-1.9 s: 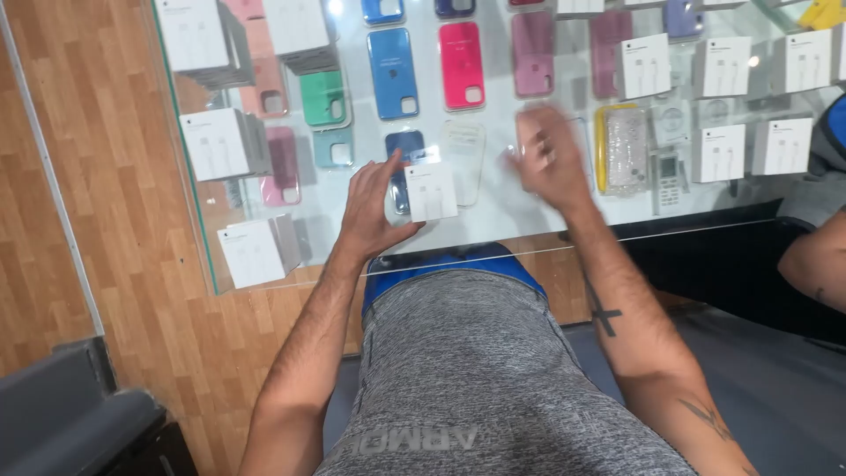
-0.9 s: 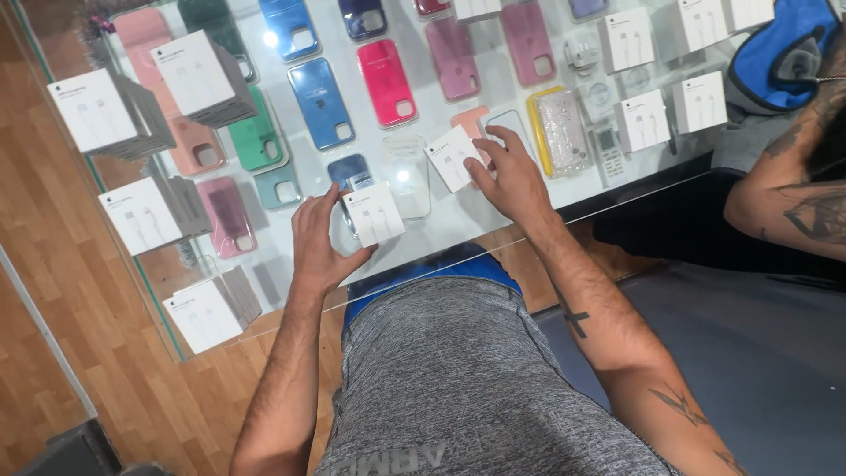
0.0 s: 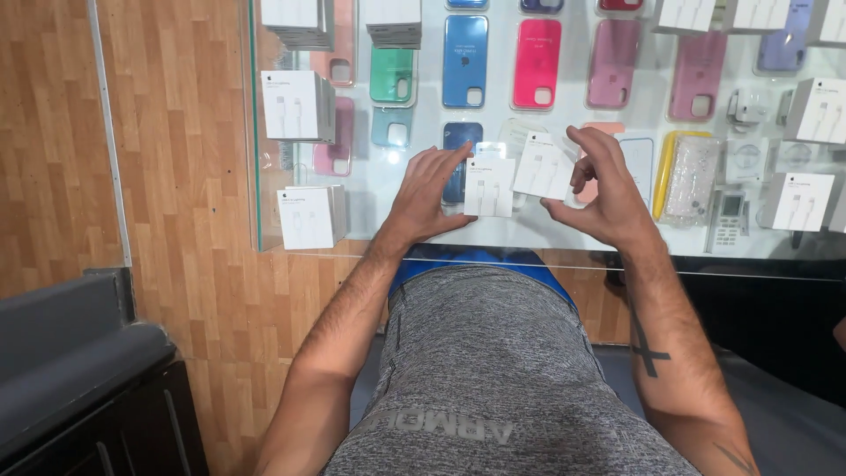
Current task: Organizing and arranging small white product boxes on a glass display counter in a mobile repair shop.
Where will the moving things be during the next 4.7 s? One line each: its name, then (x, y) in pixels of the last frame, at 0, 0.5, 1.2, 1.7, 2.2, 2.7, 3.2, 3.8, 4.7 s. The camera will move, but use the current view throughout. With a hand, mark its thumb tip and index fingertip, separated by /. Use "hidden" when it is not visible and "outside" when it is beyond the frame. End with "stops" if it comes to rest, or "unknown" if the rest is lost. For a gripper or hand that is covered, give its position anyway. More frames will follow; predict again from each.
white cable box: (545, 167) (509, 185) (492, 188) (490, 186) (490, 186) (490, 186) (490, 186) hidden hidden
white cable box: (685, 13) (685, 13) (685, 13) (684, 2) (623, 65) (586, 111) (523, 169) (498, 189) (505, 192)
right hand: (549, 199)/(569, 129) (514, 220)/(532, 151) (503, 222)/(510, 157) (651, 57)/(692, 7) (611, 98)/(645, 45) (570, 153)/(598, 87) (524, 214)/(535, 133) (502, 228)/(501, 151) (524, 242)/(544, 160)

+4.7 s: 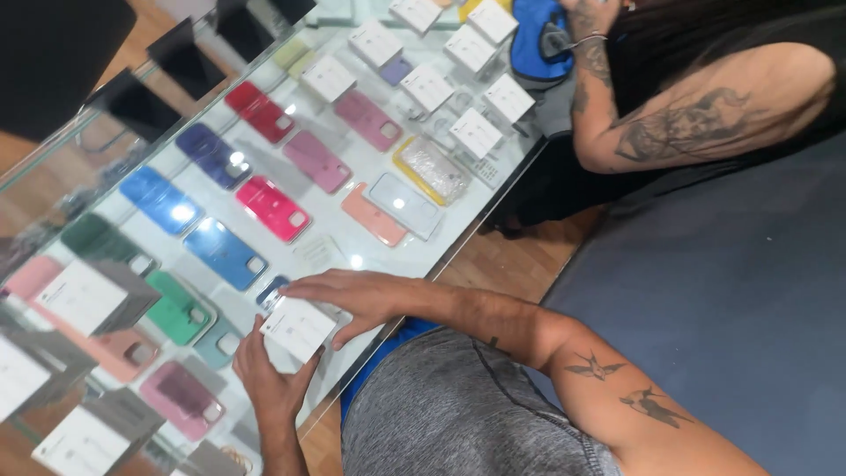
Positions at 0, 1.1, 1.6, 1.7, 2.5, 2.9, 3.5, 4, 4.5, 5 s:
white cable box: (297, 327) (287, 333) (272, 333) (267, 333) (169, 353) stops
white cable box: (475, 132) (475, 132) (475, 132) (475, 132) (475, 132) (475, 132) (475, 132) (414, 180) (372, 226) (368, 225)
white cable box: (508, 98) (508, 98) (508, 98) (508, 98) (508, 98) (508, 98) (508, 98) (508, 98) (511, 97) (406, 178)
left hand: (319, 353)/(259, 318) (305, 359)/(250, 318) (290, 362)/(225, 324) (284, 363)/(215, 327) (273, 379)/(237, 384) (275, 381)/(245, 381) (303, 338)/(279, 335) (366, 279)/(346, 268) (396, 242)/(345, 199) (383, 251)/(336, 211)
right hand: (331, 349)/(286, 292) (331, 344)/(278, 284) (311, 338)/(269, 293) (306, 339)/(268, 294) (225, 356)/(180, 314) (236, 349)/(198, 316) (414, 189)/(413, 183) (417, 187)/(417, 173) (497, 123)/(502, 99) (423, 188)/(416, 156)

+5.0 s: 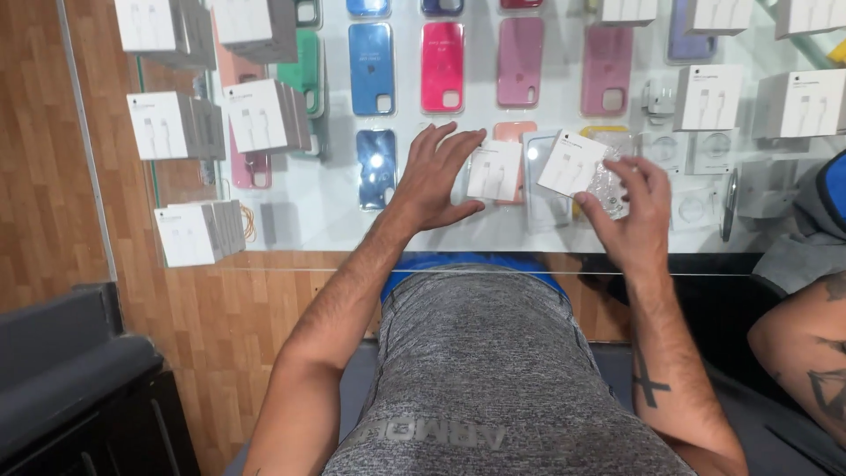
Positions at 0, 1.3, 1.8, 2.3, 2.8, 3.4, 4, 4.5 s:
white cable box: (572, 165) (482, 177) (481, 173) (481, 173) hidden hidden hidden hidden
white cable box: (710, 97) (710, 97) (654, 115) (597, 129) (493, 174) (483, 176) stops
white cable box: (627, 9) (627, 9) (627, 9) (627, 9) (627, 9) (627, 9) (627, 9) (601, 23)
left hand: (482, 206)/(484, 134) (468, 208)/(465, 127) (470, 204)/(461, 129) (468, 206)/(463, 127) (464, 207)/(462, 127) (461, 202)/(461, 126) (460, 201)/(460, 124) (455, 204)/(457, 130)
right hand: (578, 196)/(608, 161) (503, 213)/(509, 138) (629, 141)/(662, 109) (584, 172)/(621, 119) (509, 208)/(507, 132) (505, 208)/(493, 132) (537, 171)/(559, 96) (579, 57)/(612, 34)

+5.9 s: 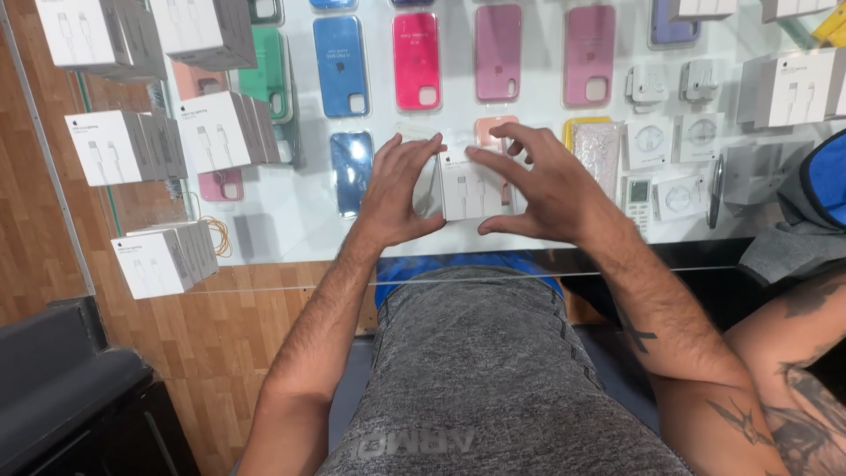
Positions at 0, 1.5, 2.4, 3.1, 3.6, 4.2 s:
white cable box: (472, 186) (469, 181) (384, 213) (232, 243) stops
left hand: (445, 213)/(440, 136) (448, 211)/(437, 133) (357, 260)/(317, 236) (255, 323)/(250, 343) (333, 350)/(342, 325) (418, 262)/(414, 221)
right hand: (478, 220)/(469, 147) (488, 213)/(488, 136) (411, 232)/(396, 174) (276, 262)/(249, 207) (336, 258)/(338, 215) (635, 181)/(661, 165)

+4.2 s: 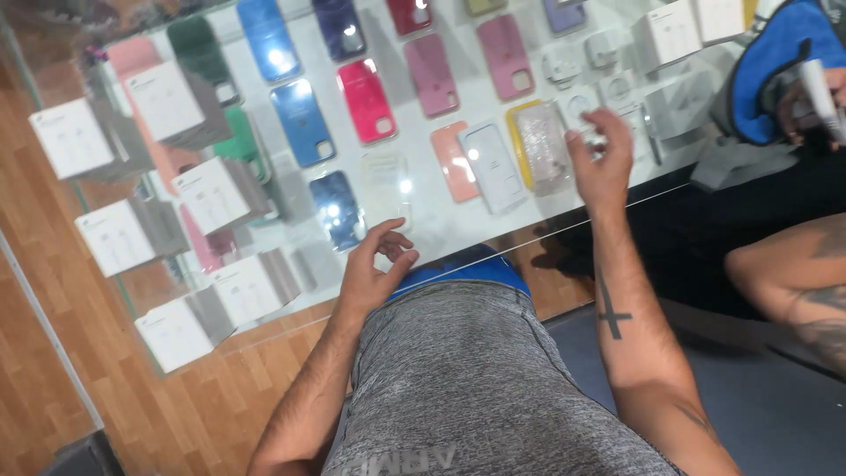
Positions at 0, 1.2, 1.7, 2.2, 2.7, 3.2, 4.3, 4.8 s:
white cable box: (671, 32) (671, 32) (456, 155) (460, 166) (449, 174) hidden hidden hidden
white cable box: (719, 16) (731, 1) (594, 76) (548, 121) (485, 155) (451, 181) (437, 175) (437, 175)
white cable box: outside outside outside outside outside outside outside (509, 79)
left hand: (415, 254)/(401, 220) (458, 198)/(429, 156) (448, 188)/(448, 126) (450, 197)/(456, 131) (438, 210)/(425, 141) (446, 219)/(422, 145) (438, 208)/(412, 145) (436, 205)/(413, 143)
right hand: (569, 134)/(584, 115) (686, 33)/(737, 3) (567, 102)/(523, 129) (542, 137)/(549, 107) (549, 122)/(493, 141) (513, 207)/(491, 147) (545, 17)/outside (515, 113)/(508, 85)

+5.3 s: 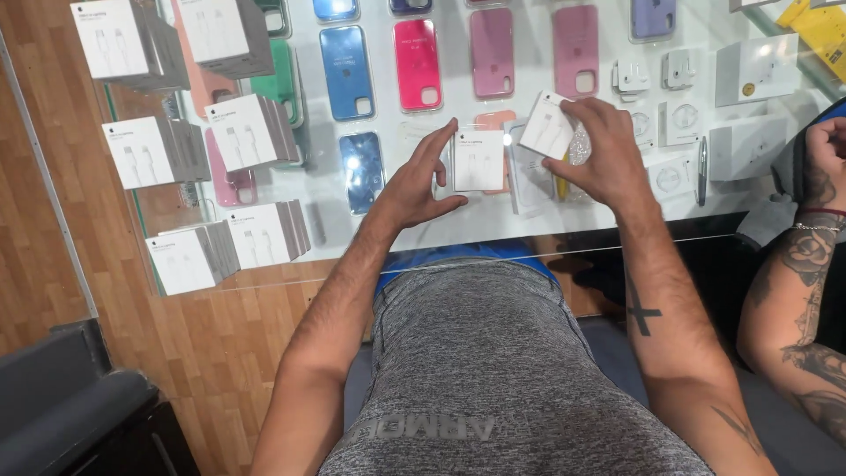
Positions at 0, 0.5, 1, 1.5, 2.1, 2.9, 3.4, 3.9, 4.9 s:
white cable box: (549, 126) (488, 166) (482, 166) (481, 168) (478, 170) (478, 170) (478, 170) (478, 170) hidden
white cable box: outside outside outside outside outside outside (578, 115) (535, 152) (490, 168)
right hand: (543, 163)/(566, 103) (501, 198)/(504, 126) (495, 200)/(488, 129) (494, 201)/(486, 130) (507, 204)/(532, 104) (676, 34)/(695, 2) (562, 151)/(579, 117) (528, 192)/(560, 115) (495, 206)/(484, 140)

